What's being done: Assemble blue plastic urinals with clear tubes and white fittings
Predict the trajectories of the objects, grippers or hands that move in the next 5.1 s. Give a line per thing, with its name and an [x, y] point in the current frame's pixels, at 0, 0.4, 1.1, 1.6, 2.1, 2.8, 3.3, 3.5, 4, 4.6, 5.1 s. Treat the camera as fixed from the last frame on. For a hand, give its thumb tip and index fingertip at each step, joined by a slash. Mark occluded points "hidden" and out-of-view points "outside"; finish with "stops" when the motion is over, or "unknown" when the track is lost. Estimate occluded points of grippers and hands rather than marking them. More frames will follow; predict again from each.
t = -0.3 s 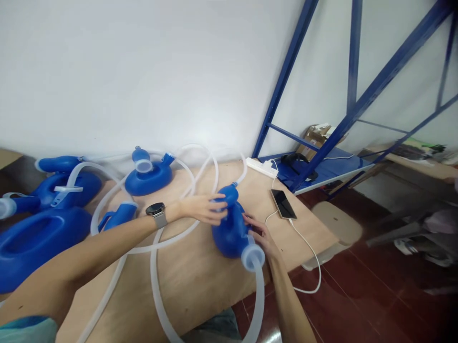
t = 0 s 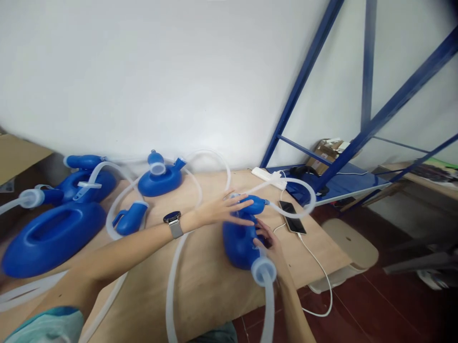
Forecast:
blue receiver cup with hook handle: [250, 205] [256, 176] [239, 155] stops
blue urinal bottle: [241, 241] [250, 203] [237, 174] stops
clear tube with white fitting: [185, 235] [203, 214] [197, 174] stops
blue receiver cup with hook handle: [132, 219] [132, 219] [132, 219] [132, 219] [132, 219] [132, 216] [138, 252] [145, 257] [144, 257] [154, 261] [171, 266]
clear tube with white fitting: [107, 303] [107, 303] [107, 303] [107, 303] [107, 303] [107, 303] outside outside outside outside outside
clear tube with white fitting: [29, 291] [29, 291] [29, 291] [29, 291] [29, 291] [29, 291] [29, 291] [77, 259] [63, 261] [75, 280] [100, 277]
white ring fitting: hidden hidden hidden hidden hidden hidden hidden [170, 256] [169, 261] [177, 262] [193, 269]
left hand: [229, 212]/[250, 222] [170, 239]/[179, 226] [54, 268]/[39, 250] [55, 296]/[52, 271] outside [18, 313]/[8, 284] [57, 281]/[60, 256] [38, 275]/[49, 259] [47, 263]/[45, 240] [92, 262]/[102, 259] [112, 260]/[125, 243]
right hand: [255, 238]/[254, 221] [259, 199]/[258, 193] [242, 164]/[243, 162] [196, 212]/[193, 208] [179, 238]/[170, 238] [128, 247]/[123, 244] [109, 264]/[119, 255] [114, 246]/[117, 250] [101, 245]/[92, 223] [125, 250]/[118, 246] [150, 242]/[145, 235]

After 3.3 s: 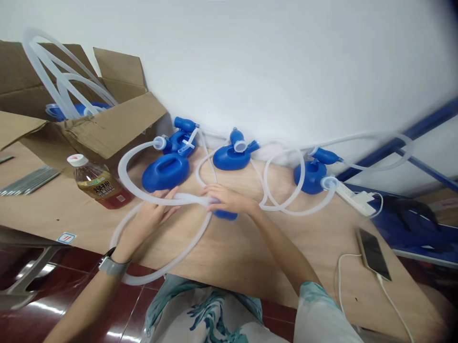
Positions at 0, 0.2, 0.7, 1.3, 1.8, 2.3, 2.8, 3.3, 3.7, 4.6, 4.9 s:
blue receiver cup with hook handle: [225, 212] [224, 217] [225, 216] [233, 224] [240, 233] [248, 232] [224, 227] [226, 226] [201, 140] [205, 178] [208, 199]
blue urinal bottle: [166, 173] [166, 173] [166, 173] [166, 173] [166, 173] [166, 173] [166, 173] [166, 173] [166, 173] [172, 192] [157, 216]
clear tube with white fitting: [132, 280] [135, 284] [147, 282] [143, 280] [143, 276] [137, 280] [143, 278] [149, 275] [146, 275] [129, 274] [176, 293]
clear tube with white fitting: [188, 201] [188, 196] [185, 194] [189, 210] [196, 215] [201, 223] [199, 215] [197, 221] [205, 216] [263, 128] [219, 181]
white ring fitting: hidden [239, 225] [240, 229] [246, 233] [255, 245] [264, 241] [231, 242] hidden hidden hidden [225, 203]
left hand: [173, 204]/[177, 189] [163, 195]/[167, 188] [170, 190]/[169, 174] [192, 203]/[193, 202] [198, 207]/[204, 198] [201, 218]/[207, 210] [194, 204]/[195, 210] [188, 192]/[194, 194] [164, 172]/[170, 172] [166, 184]/[166, 183] [147, 197]/[139, 203]
right hand: [204, 210]/[206, 205] [206, 198]/[204, 201] [210, 194]/[195, 174] [210, 204]/[204, 198] [227, 207]/[220, 199] [243, 204]/[238, 194] [234, 209]/[225, 202] [227, 214]/[220, 211] [237, 216]/[230, 213] [299, 166]/[289, 165] [254, 186]/[248, 179]

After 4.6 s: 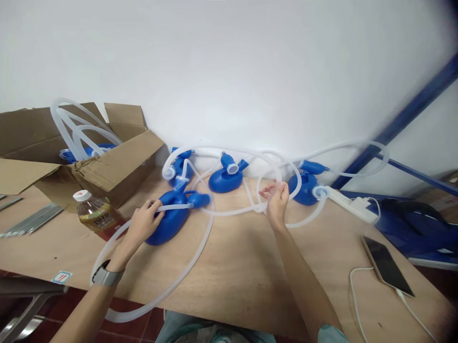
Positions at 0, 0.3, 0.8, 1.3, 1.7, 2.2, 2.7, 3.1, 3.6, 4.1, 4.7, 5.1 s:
blue receiver cup with hook handle: [200, 200] [201, 221] [191, 242] [231, 337] [245, 323] [270, 297] [271, 277] [263, 272] [260, 266] stops
blue urinal bottle: [169, 217] [153, 244] [132, 268] [197, 274] [219, 256] [231, 237] [232, 234] [225, 233] [223, 230] [221, 230] stops
clear tube with white fitting: [123, 317] [174, 335] outside outside outside outside [192, 332] [192, 329] [189, 333] stops
clear tube with white fitting: [240, 152] [208, 202] [201, 206] [197, 207] [212, 204] stops
white ring fitting: hidden [218, 224] [209, 245] [234, 270] [256, 292] [289, 324] [290, 297] [281, 289] [277, 283] stops
left hand: [162, 210]/[163, 210] [142, 224]/[135, 231] [126, 242]/[121, 243] [189, 261]/[177, 267] [216, 243]/[203, 246] [228, 229]/[228, 226] [235, 228]/[239, 218] [229, 227]/[231, 217] [227, 224]/[229, 214] [224, 225]/[226, 215] [222, 224]/[226, 216] [219, 224]/[224, 216]
right hand: [281, 180]/[274, 181] [245, 203]/[239, 198] [232, 206]/[225, 194] [216, 204]/[215, 194] [287, 207]/[278, 202] [257, 227]/[253, 224] [274, 216]/[266, 217] [313, 218]/[307, 217] [256, 227]/[258, 231] [256, 225]/[262, 234] [250, 213]/[260, 228] [249, 216]/[258, 229]

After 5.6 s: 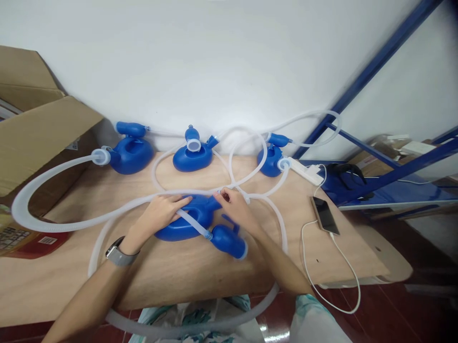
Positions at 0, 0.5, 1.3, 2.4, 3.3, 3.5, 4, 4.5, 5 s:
blue receiver cup with hook handle: [228, 242] [231, 242] [238, 237] [243, 238] [246, 238] [246, 238] [248, 238] stops
blue urinal bottle: [185, 217] [185, 217] [192, 221] [191, 227] [194, 225] [194, 226] [193, 226] [197, 225] [199, 225]
left hand: [186, 208]/[191, 198] [186, 208]/[191, 198] [190, 210]/[194, 201] [198, 211]/[217, 191] [199, 209]/[218, 191] [200, 210]/[219, 192] [199, 211]/[222, 195] [200, 210]/[224, 199] [199, 209]/[224, 200]
right hand: [215, 191]/[223, 203] [218, 183]/[225, 197] [215, 178]/[223, 189] [216, 179]/[223, 191] [217, 179]/[226, 189] [218, 180]/[226, 189] [218, 180]/[227, 190] [221, 188]/[230, 198] [222, 185]/[231, 195]

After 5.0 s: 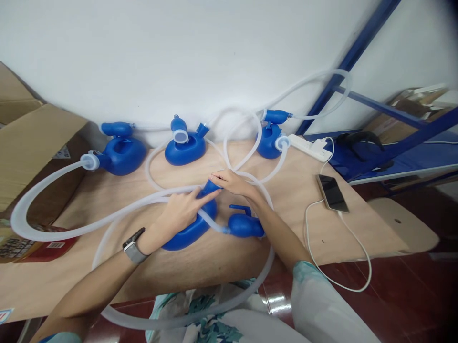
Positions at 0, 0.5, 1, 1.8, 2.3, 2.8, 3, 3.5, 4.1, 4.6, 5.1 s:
blue receiver cup with hook handle: [245, 226] [249, 224] [246, 222] [231, 224] [234, 219] [233, 208] [232, 214] [236, 212] [231, 229] [238, 216] [239, 210]
blue urinal bottle: [189, 219] [188, 219] [187, 216] [177, 224] stops
clear tube with white fitting: [150, 324] [153, 326] [141, 341] outside outside outside outside outside outside outside outside
white ring fitting: hidden hidden hidden [259, 225] [266, 216] [263, 205] [262, 210] [266, 212] [266, 228] [274, 217] [272, 213]
left hand: [191, 202]/[216, 190] [191, 203]/[218, 189] [190, 196]/[211, 179] [205, 222]/[206, 226] [206, 225]/[205, 232] [195, 214]/[204, 220] [196, 218]/[199, 226] [223, 226]/[215, 206] [217, 247]/[202, 247] [210, 217]/[200, 219] [214, 213]/[208, 211]
right hand: [209, 175]/[221, 184] [211, 178]/[221, 187] [249, 237]/[249, 206] [240, 233]/[243, 226] [246, 222]/[249, 211] [246, 196]/[248, 195] [246, 204]/[248, 200] [252, 202]/[253, 201] [247, 235]/[250, 229] [261, 205]/[259, 206] [262, 201]/[259, 200]

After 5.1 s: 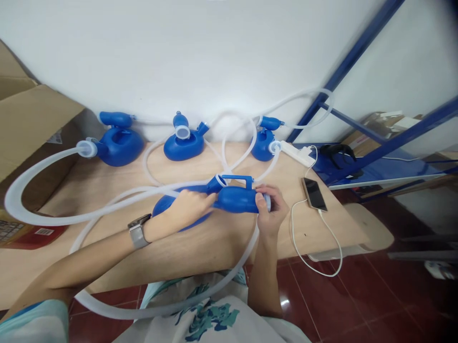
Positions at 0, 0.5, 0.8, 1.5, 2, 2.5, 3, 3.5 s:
blue receiver cup with hook handle: [238, 200] [273, 199] [221, 205] [207, 223] [220, 237] [212, 231] [210, 246] [181, 176]
clear tube with white fitting: [129, 313] [161, 327] [121, 308] stops
small translucent cap: hidden hidden hidden [213, 200] [264, 198] [228, 201] stops
white ring fitting: [267, 202] [315, 202] [246, 201] [239, 212] [234, 221] [224, 216] [252, 218] [236, 193]
left hand: [213, 204]/[207, 202] [208, 225]/[187, 232] [208, 197]/[208, 171] [209, 214]/[210, 205] [212, 223]/[211, 219] [210, 219]/[210, 213] [209, 230]/[208, 228] [168, 170]/[161, 166]
right hand: [259, 192]/[256, 192] [298, 203]/[295, 197] [236, 198]/[243, 177] [223, 196]/[218, 201] [278, 185]/[269, 195] [224, 219]/[227, 224] [260, 204]/[252, 221] [225, 192]/[224, 183]

